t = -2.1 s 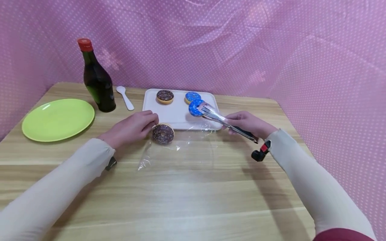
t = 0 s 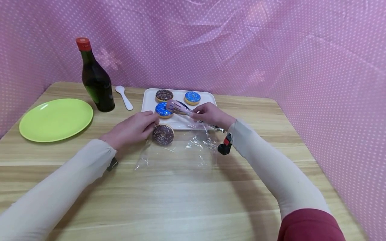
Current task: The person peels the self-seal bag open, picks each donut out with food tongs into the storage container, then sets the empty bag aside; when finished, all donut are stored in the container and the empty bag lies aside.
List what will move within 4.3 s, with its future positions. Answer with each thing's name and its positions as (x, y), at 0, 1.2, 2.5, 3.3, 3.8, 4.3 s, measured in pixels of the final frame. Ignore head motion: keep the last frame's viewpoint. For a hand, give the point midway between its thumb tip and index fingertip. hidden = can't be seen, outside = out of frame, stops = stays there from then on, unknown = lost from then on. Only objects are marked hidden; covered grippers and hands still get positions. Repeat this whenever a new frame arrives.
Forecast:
chocolate sprinkled donut: (163, 135) (163, 135) (163, 135) (164, 136) (168, 139) (194, 141)
metal food tongs: (194, 116) (246, 129) (216, 138) (199, 140) (205, 143) (234, 149)
right hand: (189, 116) (238, 129) (213, 142) (195, 144) (202, 146) (227, 150)

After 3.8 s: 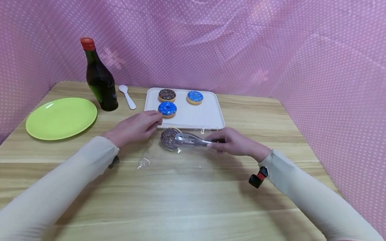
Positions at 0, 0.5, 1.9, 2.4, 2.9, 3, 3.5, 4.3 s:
chocolate sprinkled donut: (171, 139) (196, 140) (203, 109) (196, 113) stops
metal food tongs: (207, 143) (236, 149) (234, 127) (227, 129) (227, 128) (228, 128) (246, 119) (258, 123)
clear self-seal plastic bag: (180, 148) (178, 148) (180, 150) (179, 150) (179, 151) (179, 151) (180, 151) (183, 159)
left hand: (157, 126) (156, 126) (155, 127) (156, 127) (156, 127) (156, 127) (157, 117) (174, 147)
right hand: (204, 146) (230, 150) (226, 125) (219, 128) (219, 128) (220, 127) (237, 117) (254, 125)

